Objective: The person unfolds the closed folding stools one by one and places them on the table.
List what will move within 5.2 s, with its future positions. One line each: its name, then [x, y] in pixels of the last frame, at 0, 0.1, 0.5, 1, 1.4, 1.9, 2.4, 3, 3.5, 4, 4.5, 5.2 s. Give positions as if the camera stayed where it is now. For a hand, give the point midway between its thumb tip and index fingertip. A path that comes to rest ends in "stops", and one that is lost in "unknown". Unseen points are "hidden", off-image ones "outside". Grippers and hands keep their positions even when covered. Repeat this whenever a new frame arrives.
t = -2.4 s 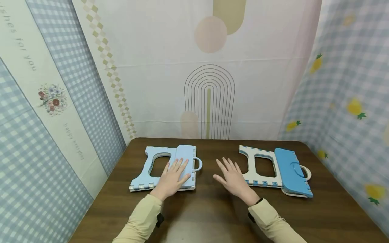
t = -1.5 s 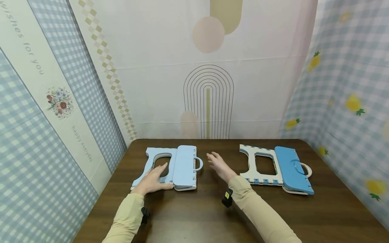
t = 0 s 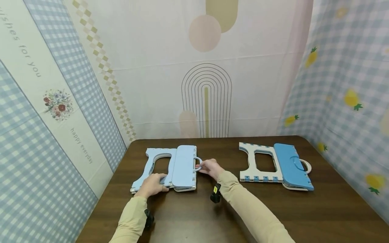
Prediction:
light blue and white folding stool: [170, 167] [171, 167] [171, 166] [173, 164] [178, 162] [181, 161] [186, 159] [187, 157] [193, 159] [193, 159] [200, 155] [196, 156]
left hand: [170, 182] [171, 182] [172, 181] [174, 182] [180, 180] [183, 179] [188, 176] [191, 173] [197, 175] [197, 173] [205, 170] [201, 170]
right hand: [201, 164] [201, 163] [202, 160] [204, 152] [206, 146] [208, 141] [208, 133] [205, 127] [210, 127] [205, 126] [204, 120] [197, 120]

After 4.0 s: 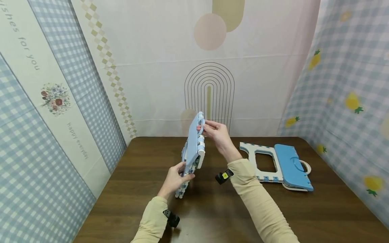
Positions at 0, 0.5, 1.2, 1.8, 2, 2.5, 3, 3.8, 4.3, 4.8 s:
left hand: [195, 169] [202, 165] [199, 165] [192, 170] [191, 171] [190, 172] [191, 172] [192, 171] [191, 173] [188, 175]
right hand: [204, 123] [202, 117] [196, 118] [188, 122] [189, 123] [202, 143] [191, 177] stops

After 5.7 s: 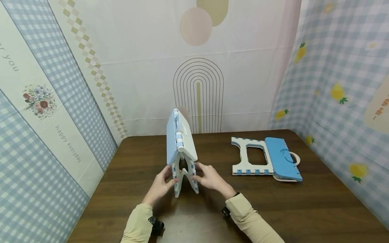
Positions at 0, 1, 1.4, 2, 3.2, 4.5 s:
left hand: [179, 171] [174, 171] [172, 170] [172, 168] [175, 127] [178, 128]
right hand: [192, 171] [196, 169] [197, 168] [197, 168] [183, 123] [187, 125]

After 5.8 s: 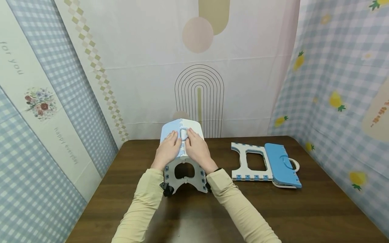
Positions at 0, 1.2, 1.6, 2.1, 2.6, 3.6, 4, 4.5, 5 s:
right hand: [189, 133] [187, 136] [187, 136] [186, 135] [198, 131] [299, 156] [298, 162] [298, 160] [301, 152]

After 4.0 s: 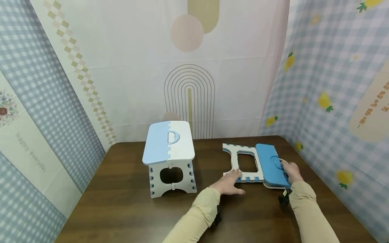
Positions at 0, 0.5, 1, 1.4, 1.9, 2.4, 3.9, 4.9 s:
bright blue and white folding stool: [257, 165] [258, 165] [258, 160] [255, 156] [251, 151] [249, 150] [239, 151] [238, 152]
left hand: [245, 181] [248, 181] [245, 175] [242, 174] [243, 172] [241, 169] [240, 172] [239, 173]
right hand: [288, 162] [288, 161] [291, 153] [287, 144] [278, 130] [271, 126] [244, 121] [247, 164]

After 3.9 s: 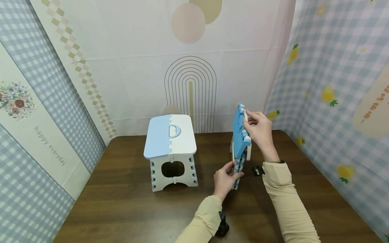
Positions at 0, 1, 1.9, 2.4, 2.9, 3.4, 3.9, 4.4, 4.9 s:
left hand: [241, 167] [240, 167] [241, 167] [239, 168] [236, 166] [230, 164] [228, 164] [227, 163] [218, 138]
right hand: [247, 115] [249, 158] [245, 163] [251, 163] [255, 161] [256, 159] [259, 158] [260, 158] unknown

